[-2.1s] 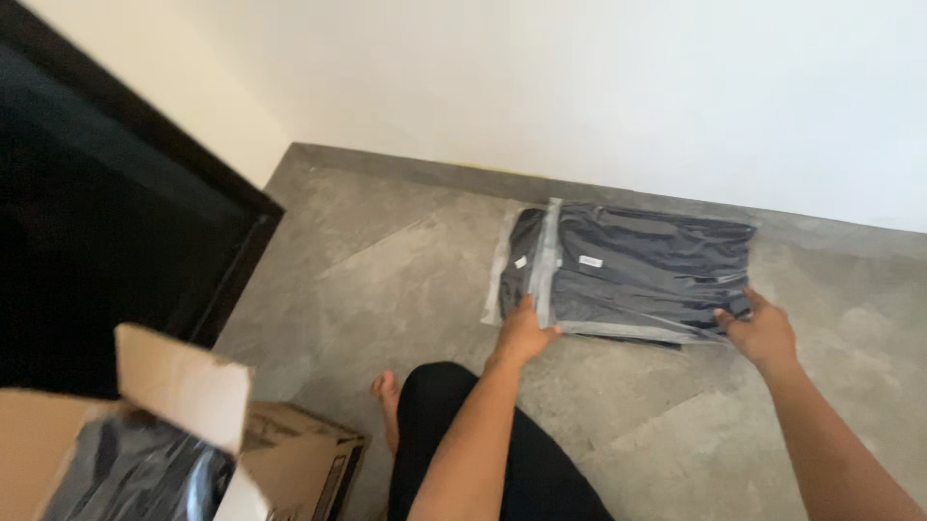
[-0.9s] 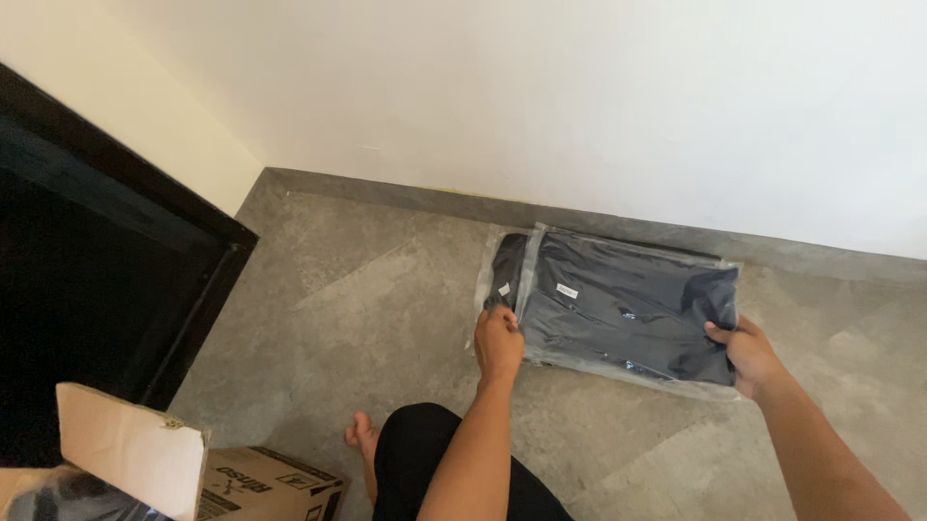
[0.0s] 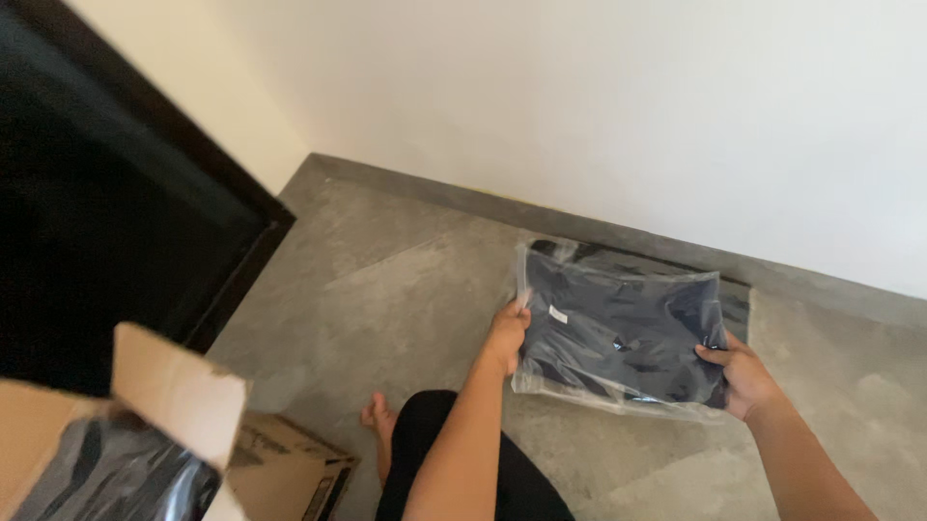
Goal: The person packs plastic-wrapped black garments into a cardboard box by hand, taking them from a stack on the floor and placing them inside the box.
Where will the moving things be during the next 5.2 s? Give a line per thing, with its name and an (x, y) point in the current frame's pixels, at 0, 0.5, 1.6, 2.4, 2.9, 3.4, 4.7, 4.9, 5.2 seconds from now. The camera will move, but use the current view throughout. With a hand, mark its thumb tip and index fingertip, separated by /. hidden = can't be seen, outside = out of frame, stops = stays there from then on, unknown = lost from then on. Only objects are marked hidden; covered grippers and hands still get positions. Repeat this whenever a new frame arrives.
navy garment in clear plastic bag: (621, 336) (483, 303) outside outside outside outside (109, 450) stops
left hand: (527, 311)/(530, 292) (339, 353)/(325, 299) outside outside outside outside outside/(136, 469) (373, 394)/(374, 346) (530, 332)/(524, 325)
right hand: (696, 349)/(692, 325) (562, 290)/(554, 255) (121, 456)/(100, 431) outside outside outside (245, 439)/(234, 414) (410, 358)/(406, 339) (654, 336)/(654, 329)

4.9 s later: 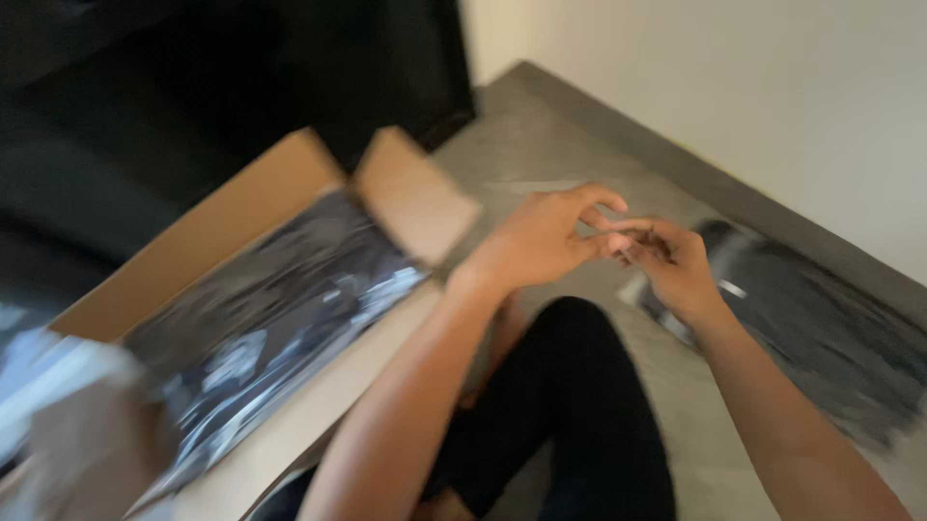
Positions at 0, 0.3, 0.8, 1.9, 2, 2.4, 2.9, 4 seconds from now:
black garment in clear zip bag: (811, 336) (811, 336) (811, 340) (792, 349) (794, 342) (781, 339) (778, 328) (772, 332)
left hand: (617, 242)/(623, 206) (711, 281)/(697, 276) (681, 319)/(678, 314) (672, 293)/(682, 301) (667, 294)/(679, 302) (669, 300)/(673, 299) (674, 299)/(677, 300) (649, 309)/(651, 310)
right hand: (620, 242)/(617, 227) (847, 338)/(845, 334) (874, 420)/(905, 441) (906, 360)/(898, 378) (917, 354)/(909, 364) (764, 269)/(744, 250) (714, 249)/(705, 241) (731, 228)/(732, 230)

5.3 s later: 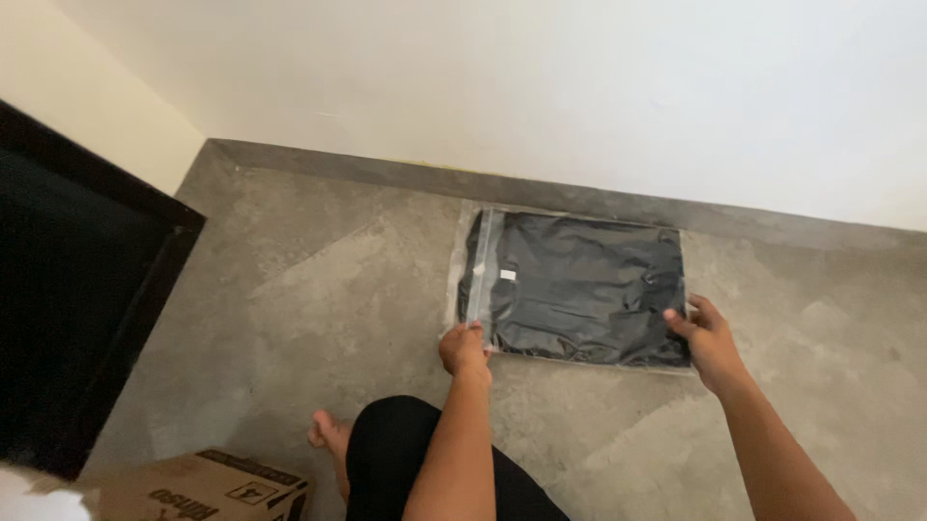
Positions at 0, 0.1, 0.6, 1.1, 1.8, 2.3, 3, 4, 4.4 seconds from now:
black garment in clear zip bag: (582, 289) (580, 290) (570, 289) (588, 289) (579, 293) (583, 292) (388, 281) outside outside
left hand: (478, 327)/(473, 326) (479, 329)/(469, 328) (469, 316)/(457, 311) (490, 317)/(484, 308) (488, 296)/(484, 293) (481, 295)/(487, 272) (207, 311)/(230, 252) outside outside
right hand: (666, 309)/(683, 299) (655, 339)/(689, 304) (664, 316)/(674, 311) (655, 308)/(677, 303) (645, 289)/(649, 293) (656, 299)/(649, 295) (490, 249)/(475, 225) outside outside

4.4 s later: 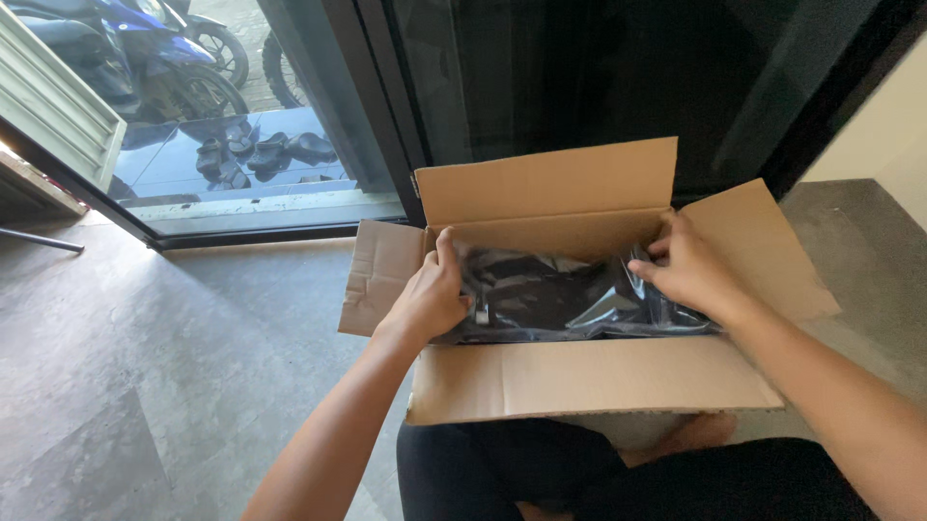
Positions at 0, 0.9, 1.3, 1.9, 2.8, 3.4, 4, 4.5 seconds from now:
black garment in clear zip bag: (558, 297) (555, 314) (551, 307) (564, 303) (616, 307) stops
left hand: (467, 301)/(447, 231) (485, 370)/(516, 297) (510, 318)/(513, 287) (506, 318)/(521, 302) (605, 302)/(609, 292) outside outside outside
right hand: (634, 269)/(665, 217) (613, 363)/(571, 313) (599, 348)/(566, 318) (651, 316)/(636, 298) (742, 358)/(728, 351) outside outside outside

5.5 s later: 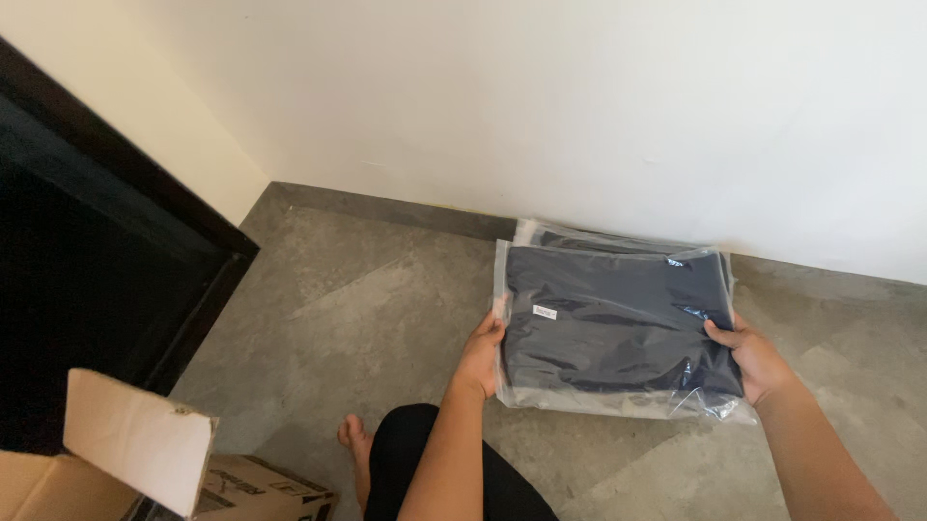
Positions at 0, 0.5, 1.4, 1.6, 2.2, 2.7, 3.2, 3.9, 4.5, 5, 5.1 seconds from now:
navy garment in clear plastic bag: (617, 329) (577, 310) outside outside outside outside outside outside outside outside outside
left hand: (499, 323)/(491, 314) (450, 288)/(458, 263) outside outside outside outside outside outside outside outside outside
right hand: (703, 325)/(697, 306) (666, 307)/(662, 277) (249, 362)/(224, 320) (95, 464)/(47, 426) (124, 520)/(64, 478) outside outside outside outside outside outside

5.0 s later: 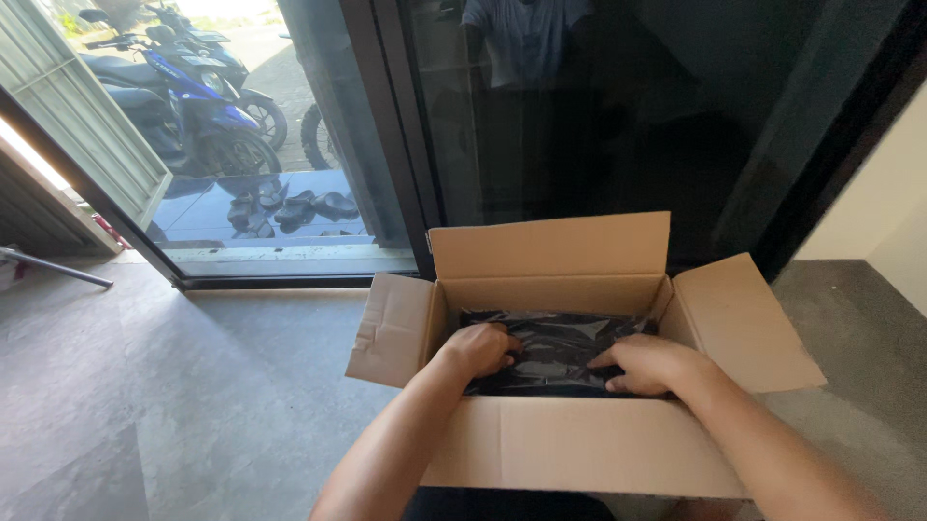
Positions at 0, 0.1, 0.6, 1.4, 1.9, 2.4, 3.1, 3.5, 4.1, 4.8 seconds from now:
navy garment in clear plastic bag: (556, 353) (554, 351) (564, 348) (611, 354) stops
left hand: (514, 363)/(514, 354) (506, 358)/(513, 352) (532, 363)/(522, 353) outside outside outside outside outside outside outside
right hand: (606, 388)/(590, 372) (611, 383)/(598, 378) (640, 344)/(626, 323) outside outside outside outside outside outside outside

